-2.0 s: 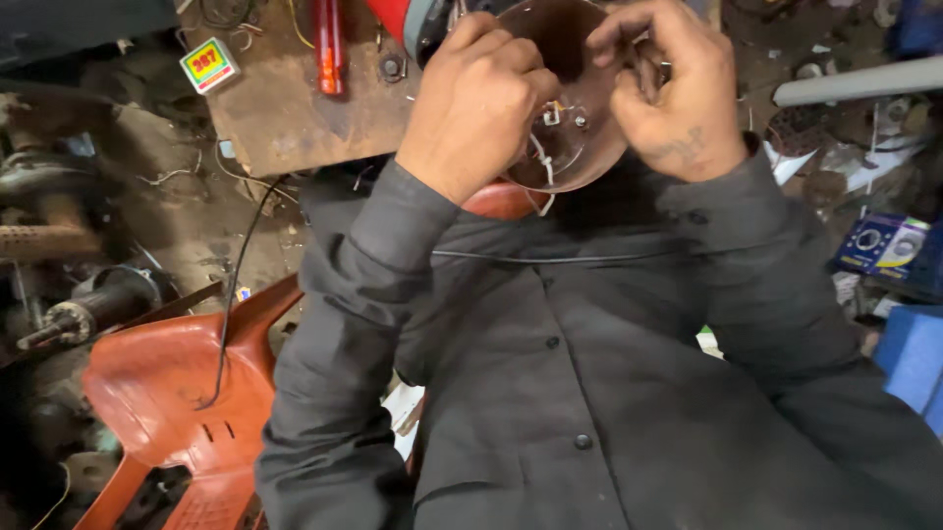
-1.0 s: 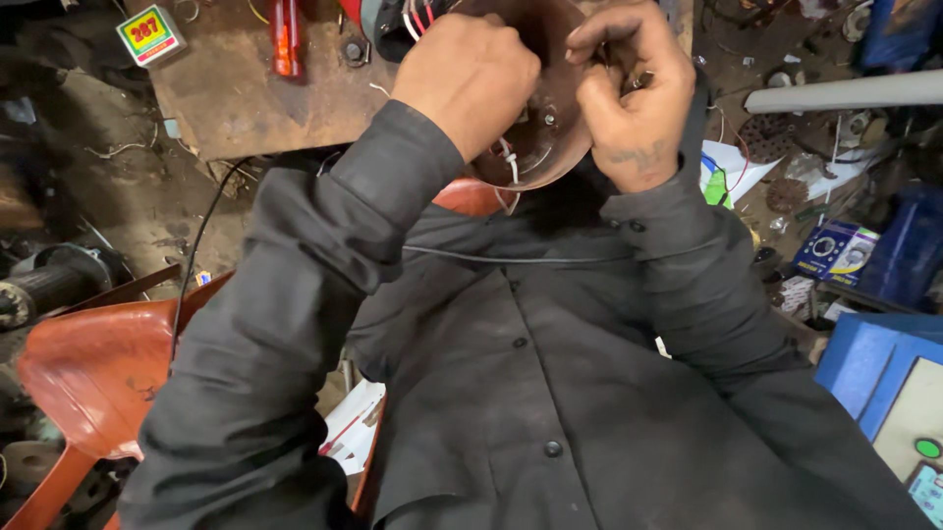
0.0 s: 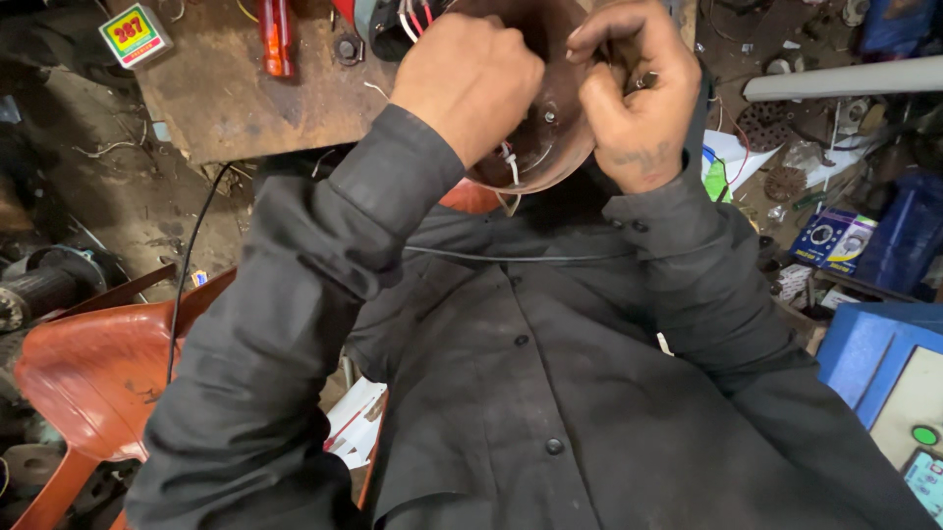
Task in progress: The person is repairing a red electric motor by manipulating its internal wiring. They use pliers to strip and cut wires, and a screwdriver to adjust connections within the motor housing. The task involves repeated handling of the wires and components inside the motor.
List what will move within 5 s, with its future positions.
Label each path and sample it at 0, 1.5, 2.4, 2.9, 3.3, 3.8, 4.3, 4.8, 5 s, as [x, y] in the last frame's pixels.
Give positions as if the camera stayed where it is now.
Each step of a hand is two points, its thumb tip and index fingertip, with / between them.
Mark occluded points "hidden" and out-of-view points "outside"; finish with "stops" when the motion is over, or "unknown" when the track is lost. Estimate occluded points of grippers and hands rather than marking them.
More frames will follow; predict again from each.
left hand: [512, 76]/[504, 81] [514, 81]/[502, 87] [522, 79]/[511, 82] [515, 91]/[510, 89] [521, 80]/[509, 84] [515, 85]/[511, 84] [525, 92]/[514, 97] [531, 91]/[514, 97] [536, 90]/[520, 94]

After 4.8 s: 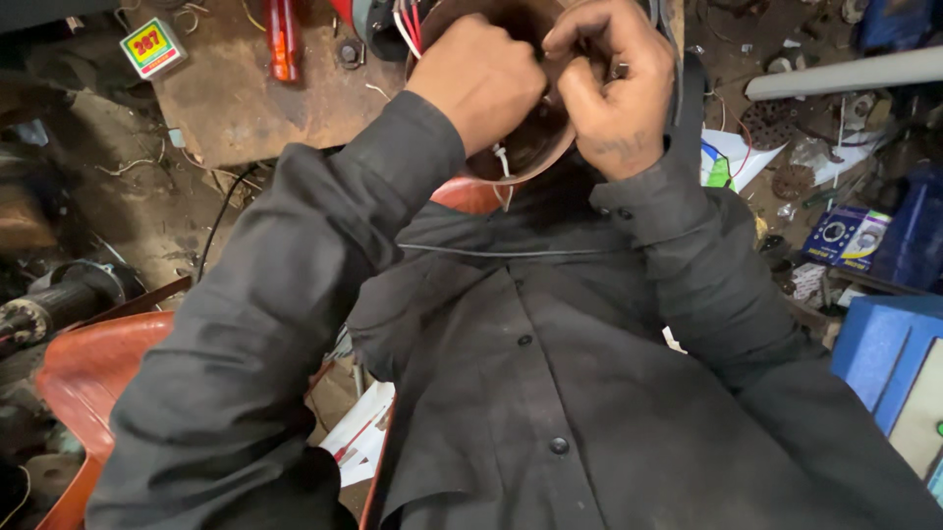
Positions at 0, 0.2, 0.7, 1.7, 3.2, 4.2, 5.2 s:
bunch of red, yellow and white wires: [410, 31] [415, 26] [412, 27] [412, 32] [412, 34] [495, 77] [494, 83]
left hand: [520, 85]/[504, 92] [525, 84]/[510, 89] [522, 87]/[506, 92] [524, 84]/[509, 89] [521, 80]/[508, 89] [506, 84]/[496, 64] [505, 90]/[505, 69]
right hand: [581, 54]/[564, 46] [578, 56]/[565, 46] [579, 57]/[566, 49] [582, 57]/[568, 51] [585, 56]/[573, 52] [567, 57]/[563, 29] [540, 61]/[542, 50]

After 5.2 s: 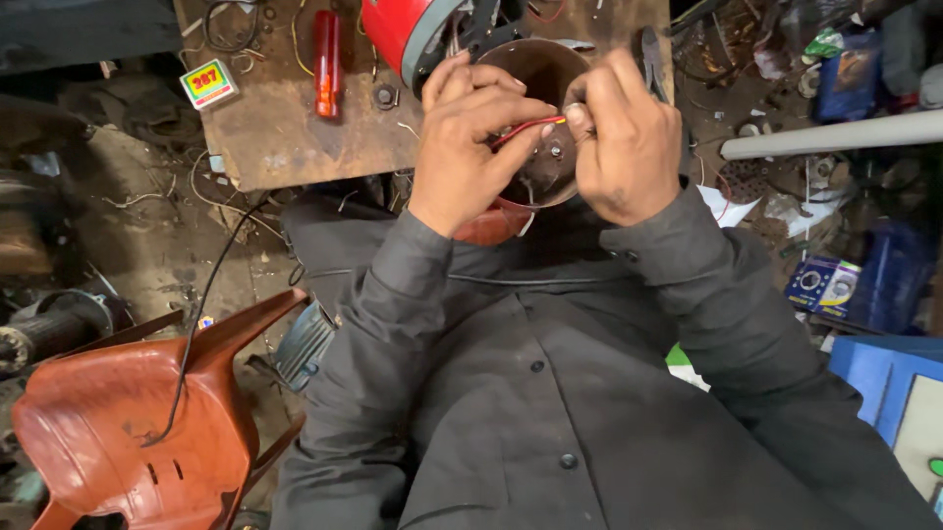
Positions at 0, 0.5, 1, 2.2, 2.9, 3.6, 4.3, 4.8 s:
bunch of red, yellow and white wires: [536, 124] [535, 119] [538, 117] [554, 119] [552, 120] [548, 132] [455, 74] [461, 80]
left hand: [544, 130]/[546, 114] [542, 122]/[542, 106] [546, 127]/[547, 99] [540, 123]/[543, 110] [539, 121]/[538, 108] [536, 126]/[538, 115] [538, 120]/[530, 121] [543, 133]/[534, 139]
right hand: [577, 108]/[579, 100] [591, 113]/[593, 94] [580, 120]/[583, 109] [581, 112]/[589, 112] [591, 128]/[589, 112] [605, 101]/[606, 72] [626, 108]/[619, 82] [629, 108]/[621, 80]

